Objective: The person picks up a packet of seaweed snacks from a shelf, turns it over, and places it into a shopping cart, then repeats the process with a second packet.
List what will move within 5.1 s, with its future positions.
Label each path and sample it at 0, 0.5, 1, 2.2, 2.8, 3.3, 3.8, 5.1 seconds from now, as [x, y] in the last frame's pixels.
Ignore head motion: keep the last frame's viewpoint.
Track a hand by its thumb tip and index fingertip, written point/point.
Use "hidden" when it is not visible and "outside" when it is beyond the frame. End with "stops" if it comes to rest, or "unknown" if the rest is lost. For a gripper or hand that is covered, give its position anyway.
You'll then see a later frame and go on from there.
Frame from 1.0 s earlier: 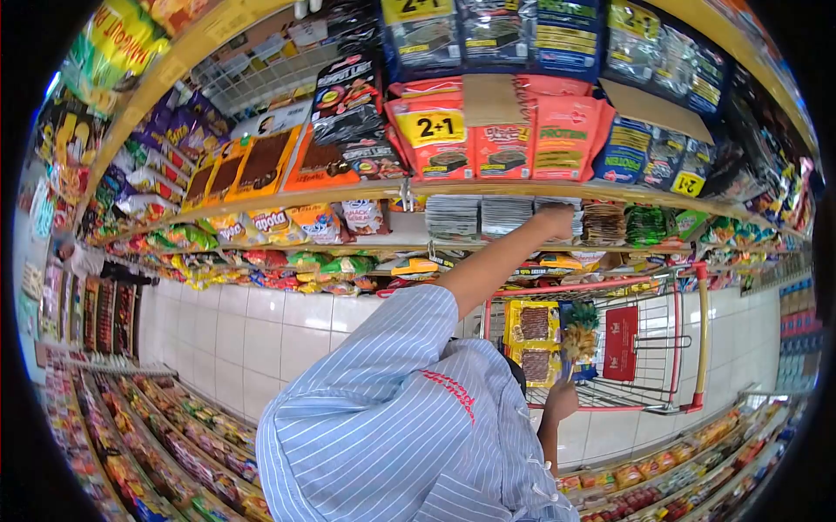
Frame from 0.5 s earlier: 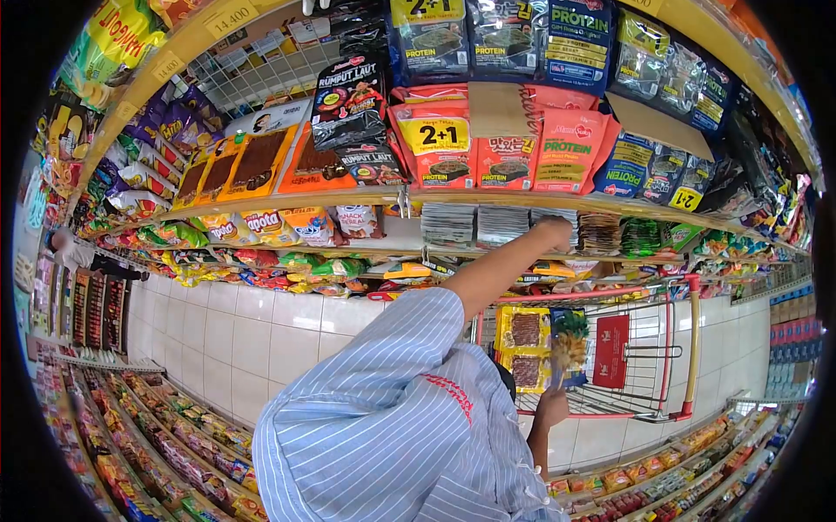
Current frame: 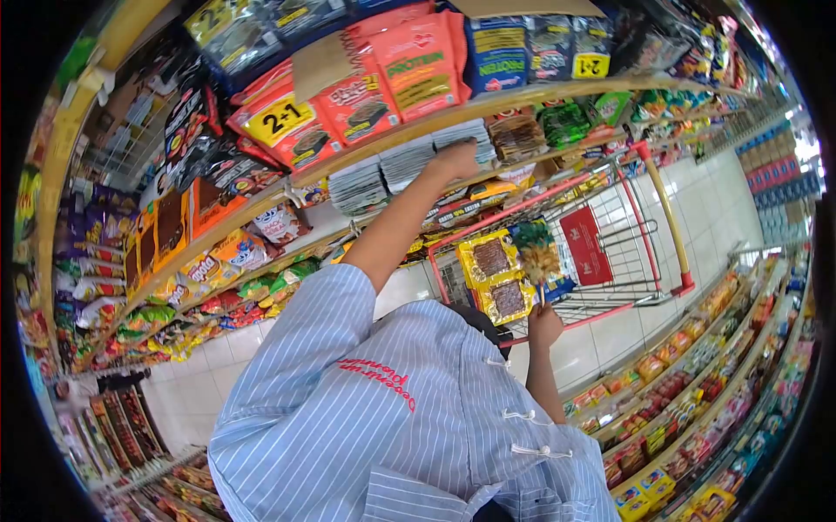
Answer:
green and tan feather duster: [538, 261] [543, 261] [542, 260] [580, 252] [589, 248] [552, 255] [537, 241] [639, 245]
white seaweed snack packet: hidden hidden hidden [522, 276] [532, 257] [503, 253] [450, 263] [588, 278]
left hand: [476, 169]/[470, 144] [486, 174]/[474, 134] [489, 176]/[479, 138] [520, 269]/[520, 264] [496, 243]/[523, 232] [502, 238]/[534, 235] [428, 249]/[462, 243] [524, 264]/[540, 267]
right hand: [539, 305]/[542, 313] [540, 305]/[543, 313] [542, 304]/[545, 312] [597, 291]/[603, 294] [593, 284]/[596, 289] [565, 318]/[554, 317] [549, 304]/[546, 307] [608, 294]/[605, 296]

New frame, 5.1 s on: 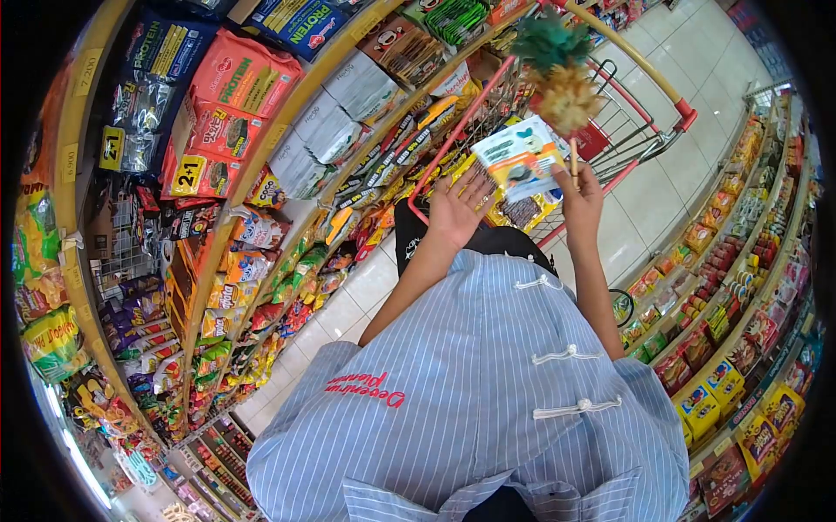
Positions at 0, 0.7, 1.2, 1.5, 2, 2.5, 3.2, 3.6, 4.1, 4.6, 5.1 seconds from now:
green and tan feather duster: [567, 97] [505, 131] [509, 111] [464, 125] [500, 107] [605, 138] [593, 140] [583, 144] [588, 152] [584, 151] [577, 149]
white seaweed snack packet: [520, 158] [451, 175] [459, 175] [483, 184] [495, 204] [338, 100] [346, 90] [354, 89] [362, 86] stops
left hand: [450, 172]/[476, 167] [429, 161]/[468, 142] [444, 162]/[476, 152] [465, 170]/[481, 164] [485, 206]/[487, 192] [336, 108]/[328, 107] [339, 99]/[329, 100] [354, 94]/[341, 88] [366, 92]/[358, 84] [365, 92]/[356, 84] [372, 92]/[360, 79]
right hand: [552, 168]/[554, 171] [547, 186]/[552, 196] [518, 196]/[533, 189] [490, 212]/[504, 189] [517, 202]/[538, 199] [583, 206]/[593, 217] [572, 209]/[584, 221] [567, 211]/[582, 225] [571, 214]/[582, 229] [567, 214]/[581, 229] [575, 204]/[587, 217]

